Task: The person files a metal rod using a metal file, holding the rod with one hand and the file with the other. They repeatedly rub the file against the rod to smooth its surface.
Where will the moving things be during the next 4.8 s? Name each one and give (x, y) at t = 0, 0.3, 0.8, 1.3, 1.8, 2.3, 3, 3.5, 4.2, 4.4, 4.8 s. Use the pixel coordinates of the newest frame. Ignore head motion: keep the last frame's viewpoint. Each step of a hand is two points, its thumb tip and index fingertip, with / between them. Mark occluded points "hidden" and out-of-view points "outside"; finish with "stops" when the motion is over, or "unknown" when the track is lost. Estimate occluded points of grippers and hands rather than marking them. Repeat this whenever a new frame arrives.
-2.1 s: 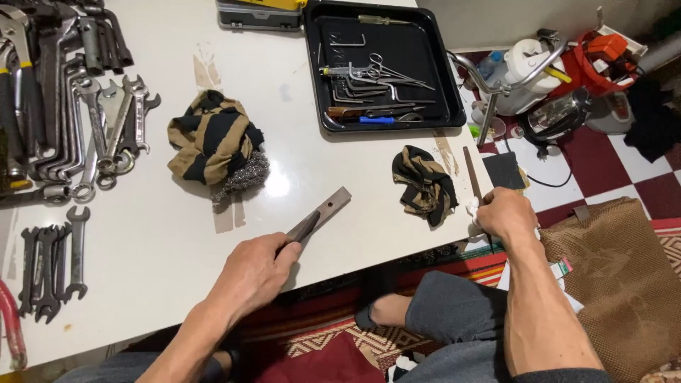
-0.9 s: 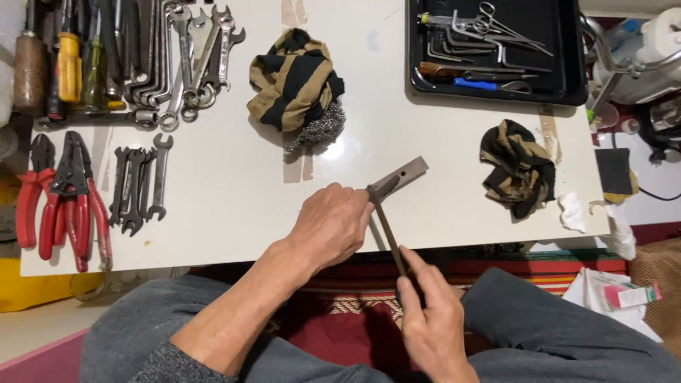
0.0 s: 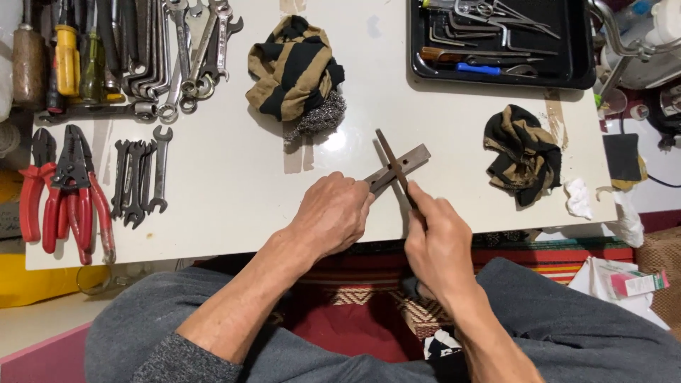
long metal file: (400, 178) (395, 201) (402, 199) (410, 189) (412, 191) (410, 207) (412, 192) (410, 205) (409, 203) (393, 221) (395, 220)
left hand: (359, 197)/(355, 211) (358, 199)/(355, 213) (369, 200)/(359, 212) (369, 198)/(359, 211) (363, 197)/(357, 213) (363, 198)/(359, 213) (370, 201)/(359, 216) (374, 203)/(362, 211) (379, 213)/(367, 205) (378, 215)/(365, 208) (379, 218)/(363, 213)
right hand: (415, 212)/(408, 183) (414, 245)/(404, 215) (423, 246)/(415, 215) (425, 230)/(422, 199) (424, 230)/(419, 201) (423, 251)/(417, 220) (425, 235)/(425, 205) (426, 253)/(422, 220) (425, 252)/(422, 220) (417, 273)/(410, 239) (416, 275)/(411, 239)

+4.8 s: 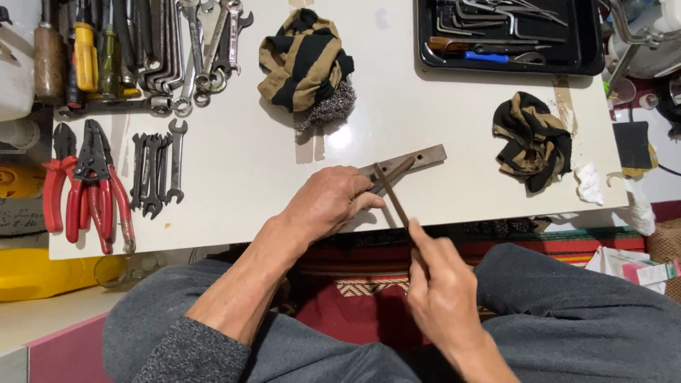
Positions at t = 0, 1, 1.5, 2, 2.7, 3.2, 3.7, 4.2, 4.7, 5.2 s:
long metal file: (397, 205) (415, 189) (408, 195) (402, 197) (404, 200) (398, 201) (399, 192) (396, 206) (395, 208) (392, 187)
L-shaped metal rod (hex key): (392, 176) (385, 174) (395, 165) stops
left hand: (381, 204)/(366, 200) (379, 198)/(370, 193) (389, 185)/(379, 177) (379, 186)/(378, 172) (381, 189)/(378, 175) (380, 197)/(376, 187) (380, 199)/(378, 189) (383, 197)/(378, 188) (380, 197)/(378, 186) (385, 193)/(377, 187)
right hand: (419, 258)/(413, 223) (427, 236)/(428, 203) (422, 239)/(420, 207) (414, 244)/(413, 212) (416, 249)/(415, 219) (412, 248)/(409, 219) (415, 238)/(411, 210) (410, 255)/(408, 227) (409, 255)/(406, 228) (407, 224)/(400, 201)

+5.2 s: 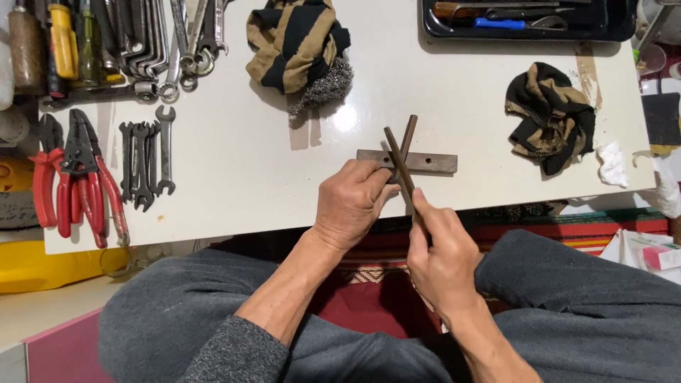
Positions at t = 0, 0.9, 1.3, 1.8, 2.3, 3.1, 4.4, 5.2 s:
long metal file: (404, 174) (412, 177) (409, 176) (411, 187) (412, 169) (410, 174) (419, 145) (418, 159)
L-shaped metal rod (hex key): (406, 145) (408, 147) (409, 147) (410, 147) (411, 149) (412, 150) (409, 158) (408, 160)
left hand: (396, 181)/(387, 175) (394, 188)/(392, 177) (401, 186)/(389, 179) (401, 188)/(390, 182) (402, 187)/(390, 181) (396, 184)/(390, 184) (401, 187)/(388, 186) (393, 196)/(392, 183)
right hand: (421, 215)/(413, 191) (425, 227)/(425, 196) (422, 218)/(414, 195) (425, 232)/(417, 208) (422, 211)/(417, 189) (420, 215)/(416, 195) (431, 186)/(427, 163) (433, 207)/(433, 180)

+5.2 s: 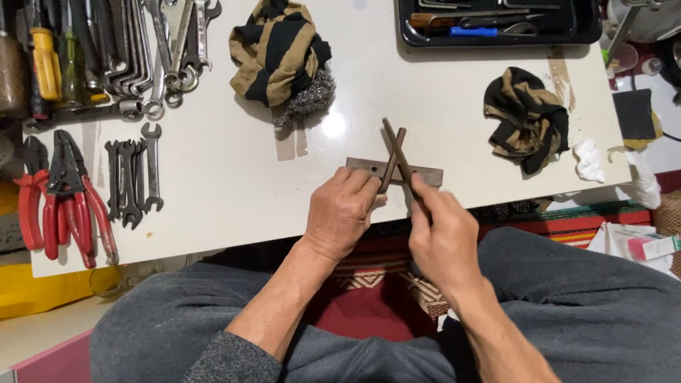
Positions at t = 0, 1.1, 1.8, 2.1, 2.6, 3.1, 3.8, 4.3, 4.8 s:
long metal file: (401, 160) (419, 206) (395, 172) (395, 188) (398, 165) (405, 135) (399, 178) (399, 176) (412, 184)
right hand: (418, 206)/(416, 180) (428, 260)/(432, 232) (409, 213)/(409, 185) (410, 231)/(411, 203) (413, 205)/(414, 178) (416, 174)/(414, 152) (407, 218)/(405, 193) (415, 219)/(415, 192) (421, 230)/(423, 200)

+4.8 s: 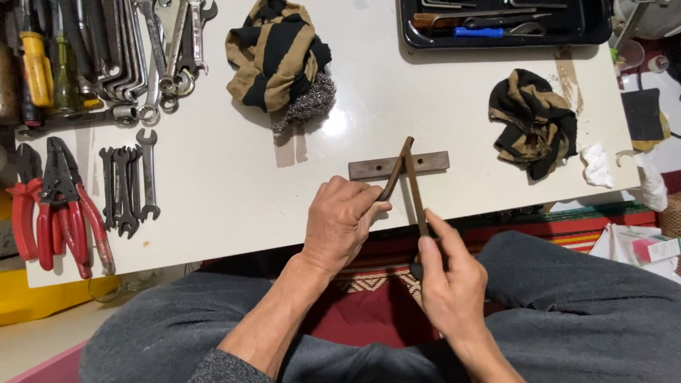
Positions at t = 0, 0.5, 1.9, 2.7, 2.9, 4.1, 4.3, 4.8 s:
long metal file: (416, 197) (479, 171) (441, 146) stops
L-shaped metal rod (hex key): (397, 170) (396, 172) (384, 168) (389, 155) (381, 192) (389, 151) (385, 190) (393, 178)
small black and tan striped rag: (533, 123) (533, 123) (393, 207) (387, 181) (396, 147) (388, 179) (399, 133) (505, 130)
left hand: (387, 205)/(383, 195) (392, 206)/(383, 197) (381, 202)/(375, 190) (380, 202)/(378, 204) (382, 205)/(375, 201) (371, 214)/(378, 206) (383, 212)/(378, 204) (387, 213)/(384, 206)
right hand: (425, 246)/(427, 214) (478, 204)/(487, 183) (386, 216)/(389, 194) (397, 180)/(398, 168) (408, 144)/(408, 129) (391, 181)/(397, 164) (400, 118)/(410, 111) (513, 127)/(520, 113)

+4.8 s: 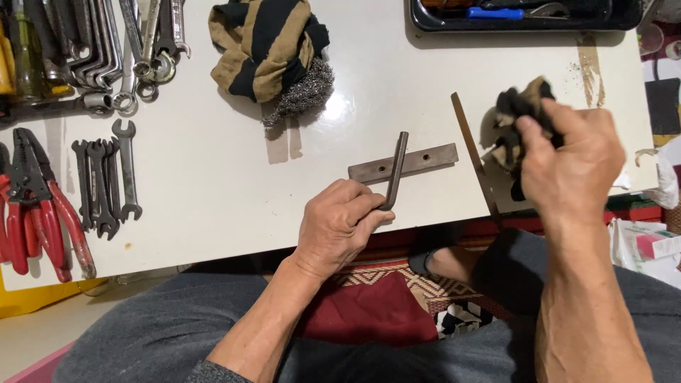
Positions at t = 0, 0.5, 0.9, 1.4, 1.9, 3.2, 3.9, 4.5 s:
long metal file: (475, 156) (475, 156) (472, 141) (465, 148) (420, 175) (381, 184) (378, 180) (373, 181)
small black and tan striped rag: (524, 122) (518, 140) stops
right hand: (532, 118)/(541, 102) (492, 167)/(511, 162) (488, 186)/(500, 183) (482, 201)/(492, 197) (447, 242)/(452, 207) (414, 238)/(419, 214) (417, 226)/(419, 205) (418, 226)/(417, 206)

